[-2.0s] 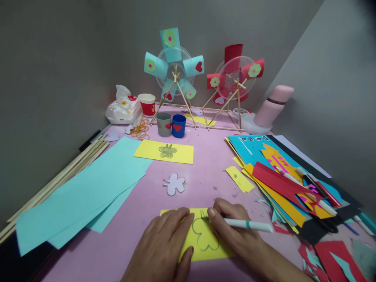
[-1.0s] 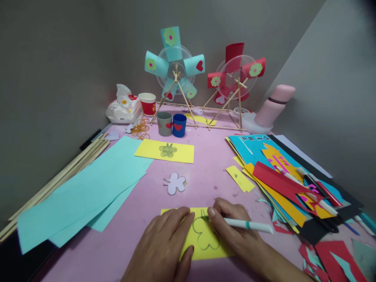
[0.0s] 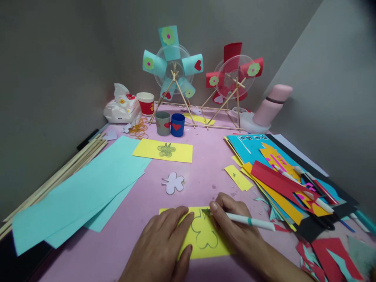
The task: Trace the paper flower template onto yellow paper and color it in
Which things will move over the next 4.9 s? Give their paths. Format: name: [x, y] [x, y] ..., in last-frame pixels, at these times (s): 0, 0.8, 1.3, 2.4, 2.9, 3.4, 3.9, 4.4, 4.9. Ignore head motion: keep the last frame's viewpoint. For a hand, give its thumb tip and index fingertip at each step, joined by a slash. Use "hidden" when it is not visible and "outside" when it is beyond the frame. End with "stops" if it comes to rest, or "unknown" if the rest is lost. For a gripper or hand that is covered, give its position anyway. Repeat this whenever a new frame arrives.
white and green marker: [242, 220] [238, 219] [238, 219] [237, 219] [244, 217] [244, 214] [243, 215] [245, 213] [245, 213]
left hand: [185, 243]/[195, 217] [184, 243]/[194, 217] [185, 243]/[195, 217] [184, 244]/[194, 216] [184, 244]/[194, 217] [178, 240]/[203, 220] stops
right hand: [211, 204]/[219, 223] [208, 204]/[220, 222] [208, 203]/[219, 221] [208, 203]/[220, 221] [214, 199]/[221, 219] [217, 198]/[226, 218] [216, 202]/[221, 220] [218, 197]/[228, 218] [218, 197]/[227, 218]

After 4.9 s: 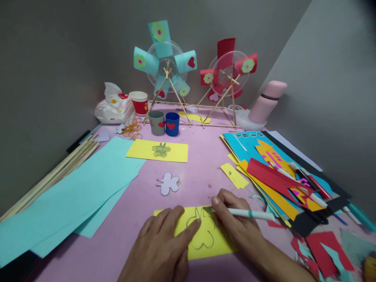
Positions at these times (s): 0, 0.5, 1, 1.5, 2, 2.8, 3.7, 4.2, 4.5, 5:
white and green marker: [240, 212] [243, 213] [240, 212] [243, 218] [241, 219] [243, 216] [246, 213] [249, 212] [247, 213] [246, 213]
right hand: [213, 197]/[222, 218] [215, 197]/[224, 219] [213, 199]/[225, 220] [216, 204]/[229, 224] [214, 205]/[227, 223] [217, 203]/[231, 221] [221, 201]/[234, 222] [223, 200]/[236, 220] [222, 200]/[235, 220] [222, 204]/[237, 223]

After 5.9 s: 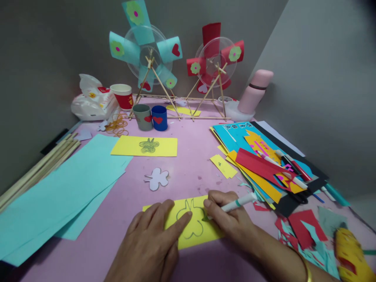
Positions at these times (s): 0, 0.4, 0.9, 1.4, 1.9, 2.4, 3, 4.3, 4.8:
white and green marker: [230, 206] [229, 208] [233, 201] [227, 220] [223, 228] [230, 236] [230, 235] [227, 240] [228, 240]
left hand: [166, 236]/[191, 215] [165, 237]/[191, 216] [168, 235]/[189, 212] [171, 235]/[177, 211] [169, 237]/[179, 215] stops
right hand: [205, 202]/[220, 217] [203, 204]/[218, 220] [206, 195]/[218, 215] [199, 211]/[210, 229] [194, 219]/[211, 235] [198, 215]/[207, 230] [199, 218]/[211, 236] [195, 222]/[208, 242] [195, 224]/[209, 243]

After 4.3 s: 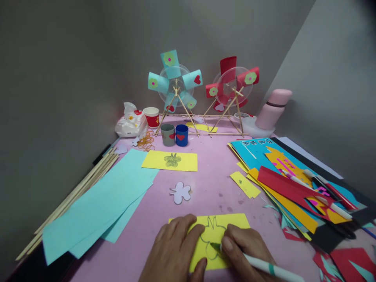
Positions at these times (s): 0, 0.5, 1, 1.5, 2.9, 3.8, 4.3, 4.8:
white and green marker: [257, 263] [258, 263] [255, 262] [255, 264] [253, 264] [255, 260] [258, 257] [260, 253]
right hand: [222, 238]/[236, 262] [222, 240]/[237, 264] [220, 242]/[238, 263] [219, 243]/[238, 265] [217, 248]/[240, 266] [218, 246]/[241, 268] [221, 243]/[244, 265] [224, 237]/[243, 262]

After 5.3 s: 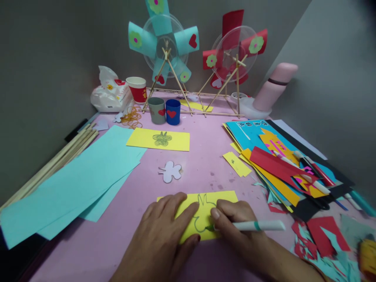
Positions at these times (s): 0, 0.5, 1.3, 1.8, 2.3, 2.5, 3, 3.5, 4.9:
white and green marker: [246, 226] [266, 229] [256, 228] [260, 230] [259, 233] [258, 234] [254, 236] [252, 235] [264, 211]
left hand: [190, 233]/[198, 207] [190, 232]/[197, 205] [191, 232]/[192, 203] [191, 233]/[192, 203] [192, 233]/[193, 202] [192, 234]/[192, 202] [192, 233]/[193, 202] [191, 232]/[193, 202] [183, 224]/[184, 197]
right hand: [210, 212]/[227, 232] [232, 206]/[240, 230] [222, 207]/[238, 228] [224, 210]/[241, 233] [222, 216]/[241, 237] [221, 218]/[240, 239] [218, 219]/[236, 239] [216, 219]/[234, 238] [242, 185]/[232, 196]

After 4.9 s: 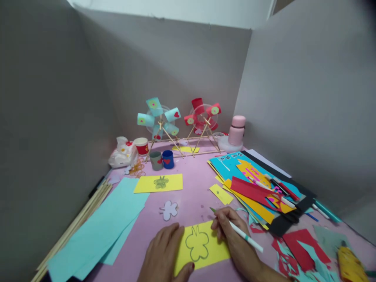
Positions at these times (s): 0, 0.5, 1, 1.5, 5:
white and green marker: [237, 230] [232, 234] [229, 238] [227, 235] hidden
yellow paper with colored-in flower: [159, 183] [159, 183] [159, 183] [159, 183] [172, 175]
left hand: [185, 259]/[183, 231] [188, 262]/[185, 235] [185, 257]/[182, 234] [184, 255]/[182, 233] [151, 175]/[150, 174]
right hand: [218, 211]/[217, 222] [215, 218]/[214, 232] [213, 220]/[213, 236] [212, 219]/[211, 234] unknown

